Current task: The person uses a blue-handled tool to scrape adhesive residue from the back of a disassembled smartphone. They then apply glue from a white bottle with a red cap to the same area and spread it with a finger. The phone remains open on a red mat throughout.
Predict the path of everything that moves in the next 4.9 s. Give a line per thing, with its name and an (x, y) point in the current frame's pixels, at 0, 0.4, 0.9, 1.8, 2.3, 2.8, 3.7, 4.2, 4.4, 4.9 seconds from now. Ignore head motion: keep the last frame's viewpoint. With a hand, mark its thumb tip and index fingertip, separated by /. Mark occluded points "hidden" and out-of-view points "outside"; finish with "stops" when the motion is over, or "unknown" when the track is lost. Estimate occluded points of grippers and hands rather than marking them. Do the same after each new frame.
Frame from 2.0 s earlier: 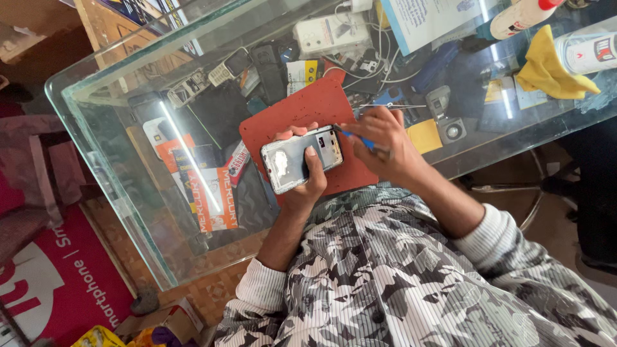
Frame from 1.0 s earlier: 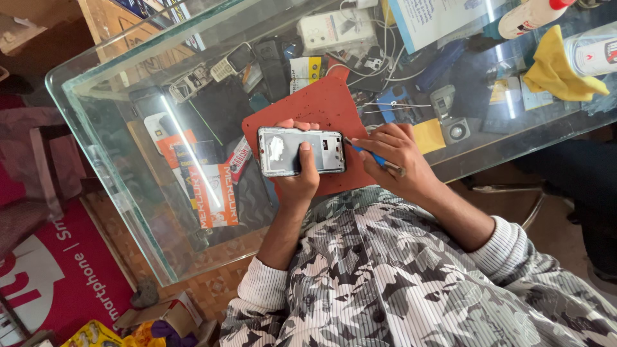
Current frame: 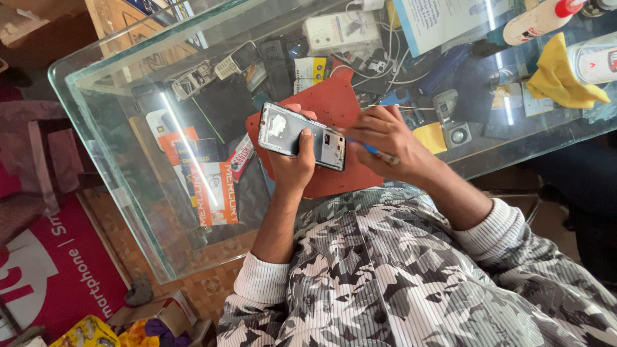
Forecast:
disassembled smartphone: (302, 137) (302, 136) (312, 158) (318, 168) (318, 168) (319, 167) (312, 155) (319, 145) stops
blue-handled scraping tool: (368, 148) (365, 138) (375, 166) (379, 155) (377, 162) (382, 182) (390, 161) (348, 113) (335, 112) (338, 108)
left hand: (307, 130)/(294, 109) (308, 130)/(296, 108) (320, 148)/(308, 129) (326, 158)/(313, 140) (326, 158)/(312, 140) (326, 156)/(311, 140) (311, 143)/(291, 115) (313, 124)/(300, 113) stops
right hand: (355, 152)/(341, 130) (353, 142)/(342, 128) (367, 166)/(355, 157) (368, 155)/(362, 137) (367, 159)/(360, 138) (373, 181)/(362, 168) (381, 159)/(373, 148) (336, 115)/(327, 100) (323, 114)/(313, 98) (329, 112)/(321, 100)

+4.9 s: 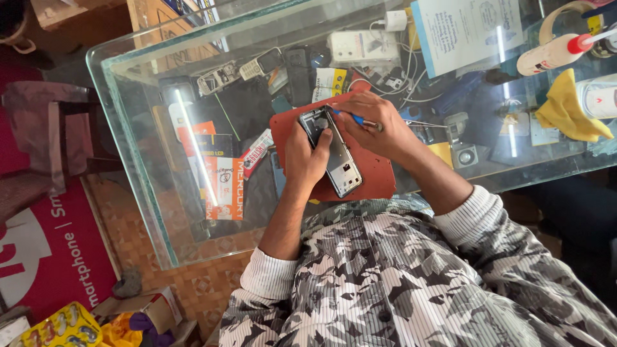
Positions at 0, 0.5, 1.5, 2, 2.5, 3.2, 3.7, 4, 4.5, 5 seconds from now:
blue-handled scraping tool: (354, 118) (355, 120) (352, 119) (369, 142) (369, 167) (367, 172) (376, 185) (379, 184) (385, 205) (378, 188)
right hand: (345, 120)/(338, 108) (339, 119)/(331, 106) (342, 126)/(337, 109) (358, 142)/(352, 133) (360, 170)/(356, 157) (359, 175)/(352, 160) (364, 182)/(355, 166) (368, 183)/(358, 167) (375, 200)/(366, 189) (367, 184)/(358, 171)

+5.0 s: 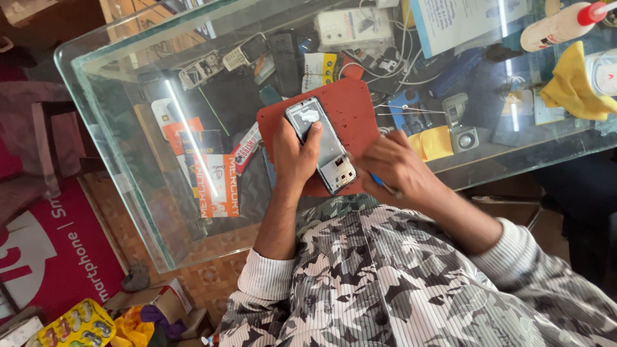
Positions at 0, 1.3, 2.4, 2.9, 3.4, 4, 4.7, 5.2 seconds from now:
disassembled smartphone: (321, 145) (321, 144) (318, 154) (324, 157) (325, 148) (323, 157) (326, 147) (324, 146)
blue-handled scraping tool: (375, 179) (361, 143) (394, 119) (391, 115) (371, 109) (372, 113) (352, 122) (350, 125)
left hand: (318, 122)/(308, 112) (317, 122)/(308, 113) (322, 138)/(320, 120) (330, 143)/(329, 129) (326, 128)/(323, 114) (330, 141)/(330, 118) (324, 123)/(315, 113) (322, 123)/(315, 112)
right hand: (363, 175)/(353, 162) (347, 142)/(347, 136) (389, 113)/(374, 108) (388, 109)/(371, 102) (365, 108)/(356, 95) (374, 105)/(355, 107) (340, 124)/(331, 101) (345, 133)/(332, 110)

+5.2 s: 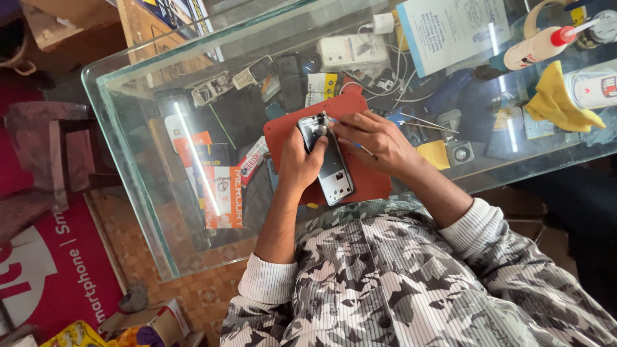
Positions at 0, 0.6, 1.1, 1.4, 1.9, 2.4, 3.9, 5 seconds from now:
blue-handled scraping tool: (350, 138) (356, 149) (389, 172) (367, 122) (347, 104) (363, 128) (354, 113) (355, 137)
right hand: (346, 146)/(333, 123) (347, 152)/(340, 135) (377, 174)/(365, 149) (348, 128)/(349, 110) (337, 115)/(344, 109) (356, 124)/(345, 105) (342, 116)/(340, 114) (350, 138)/(337, 115)

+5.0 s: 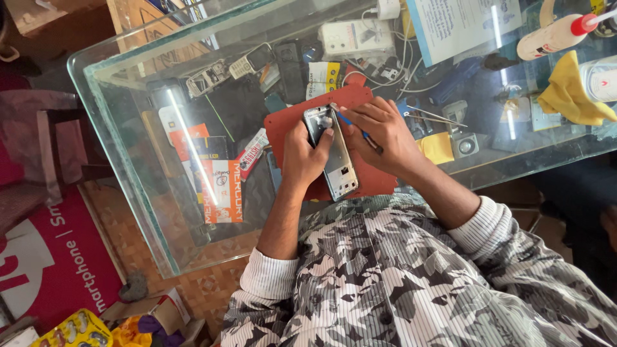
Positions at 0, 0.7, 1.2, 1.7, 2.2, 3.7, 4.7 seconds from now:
blue-handled scraping tool: (359, 130) (378, 136) (381, 142) (353, 128) (387, 190) (357, 138) (372, 160)
right hand: (353, 132)/(340, 108) (374, 139)/(360, 117) (375, 150)/(368, 136) (349, 130)/(336, 107) (383, 188)/(379, 184) (350, 138)/(340, 115) (364, 159)/(355, 146)

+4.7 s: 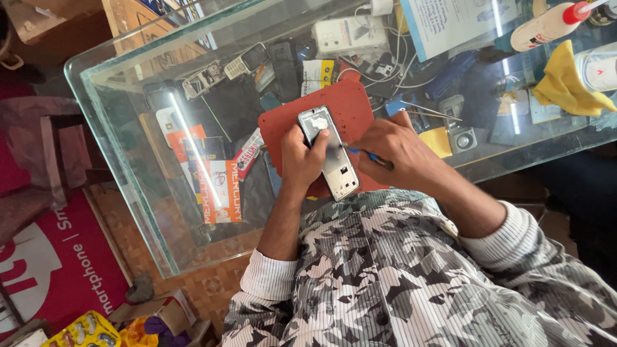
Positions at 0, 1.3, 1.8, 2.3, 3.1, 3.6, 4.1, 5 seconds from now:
disassembled smartphone: (328, 153) (326, 149) (327, 149) (327, 148) (316, 143) (290, 131) (317, 149) (306, 150)
blue-handled scraping tool: (368, 156) (344, 130) (348, 125) (395, 193) (370, 191) (400, 127) (397, 119) (397, 119)
white glue bottle with red cap: (545, 27) (545, 27) (545, 27) (545, 27) (545, 27) (545, 27) (545, 27) (347, 128)
left hand: (325, 130)/(322, 126) (324, 124)/(321, 121) (324, 125)/(322, 118) (323, 127)/(320, 124) (310, 140)/(300, 129) (280, 144)/(252, 136) (305, 162)/(288, 150) (313, 156)/(280, 117)
right hand: (360, 156)/(350, 143) (337, 133)/(327, 111) (341, 128)/(332, 105) (389, 195)/(375, 177) (365, 191)/(352, 172) (395, 168)/(401, 120) (533, 81)/(585, 50) (343, 140)/(346, 108)

